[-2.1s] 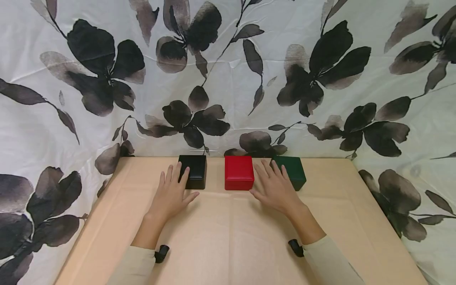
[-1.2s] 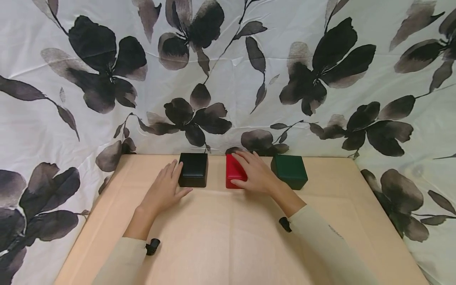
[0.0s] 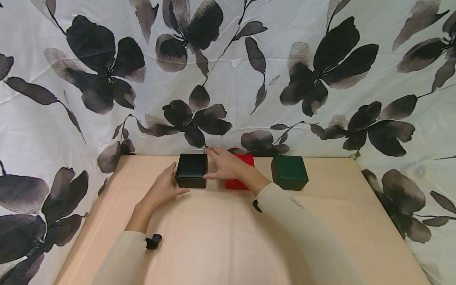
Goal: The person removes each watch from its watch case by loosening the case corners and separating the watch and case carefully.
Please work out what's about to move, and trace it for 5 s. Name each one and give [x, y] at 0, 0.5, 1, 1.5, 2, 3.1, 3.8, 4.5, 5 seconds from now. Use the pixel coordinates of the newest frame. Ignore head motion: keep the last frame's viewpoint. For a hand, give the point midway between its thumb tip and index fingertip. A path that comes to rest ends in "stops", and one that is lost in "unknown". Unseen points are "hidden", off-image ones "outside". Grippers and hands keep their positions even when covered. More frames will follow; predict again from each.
right hand: [209, 163] [204, 168] [203, 170] [202, 171] [202, 170] [202, 169] [202, 167] [202, 165] [202, 164]

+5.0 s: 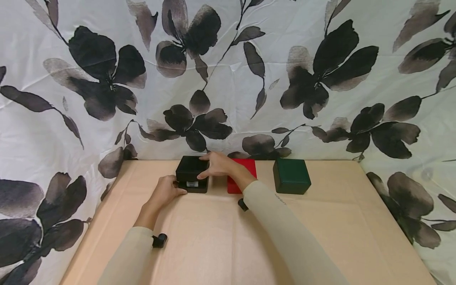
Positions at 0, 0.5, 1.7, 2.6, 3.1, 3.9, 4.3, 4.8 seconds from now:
right hand: [203, 168] [203, 166] [204, 155] [202, 160] [203, 159] [204, 153] [205, 148] [206, 146]

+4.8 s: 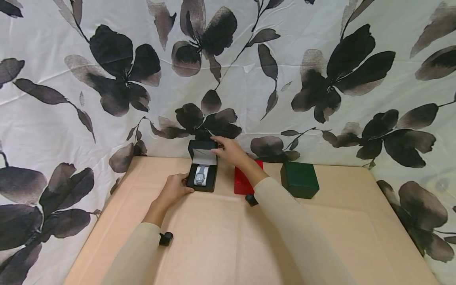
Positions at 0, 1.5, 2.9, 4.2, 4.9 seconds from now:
left hand: [196, 182] [194, 178] [201, 172] [204, 174] [205, 177]
right hand: [216, 145] [220, 153] [217, 174] stops

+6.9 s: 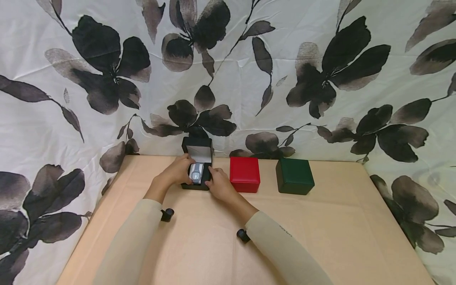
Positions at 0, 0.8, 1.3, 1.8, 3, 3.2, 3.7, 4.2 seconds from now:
blue-strap wristwatch: [197, 175] [196, 174] [196, 171] [204, 171] [233, 172] [239, 173] [247, 180] [248, 184]
white watch cushion: [197, 173] [195, 171] [196, 169] [202, 169] [229, 168] [234, 168] [243, 174] [244, 178]
left hand: [199, 174] [198, 172] [199, 169] [207, 168] [234, 168] [238, 169] [247, 175] [247, 179]
right hand: [212, 174] [211, 173] [212, 171] [214, 172] [242, 170] [247, 170] [257, 176] [258, 181]

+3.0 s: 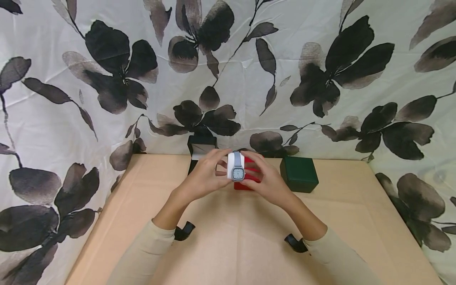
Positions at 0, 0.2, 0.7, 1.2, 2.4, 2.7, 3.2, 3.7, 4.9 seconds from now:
blue-strap wristwatch: [237, 170] [243, 171] [251, 177] [252, 181] stops
white watch cushion: [234, 166] [238, 166] [247, 172] [248, 176] stops
left hand: [238, 166] [242, 167] [251, 173] [251, 177] stops
right hand: [246, 168] [251, 168] [261, 174] [262, 179] [253, 178] stops

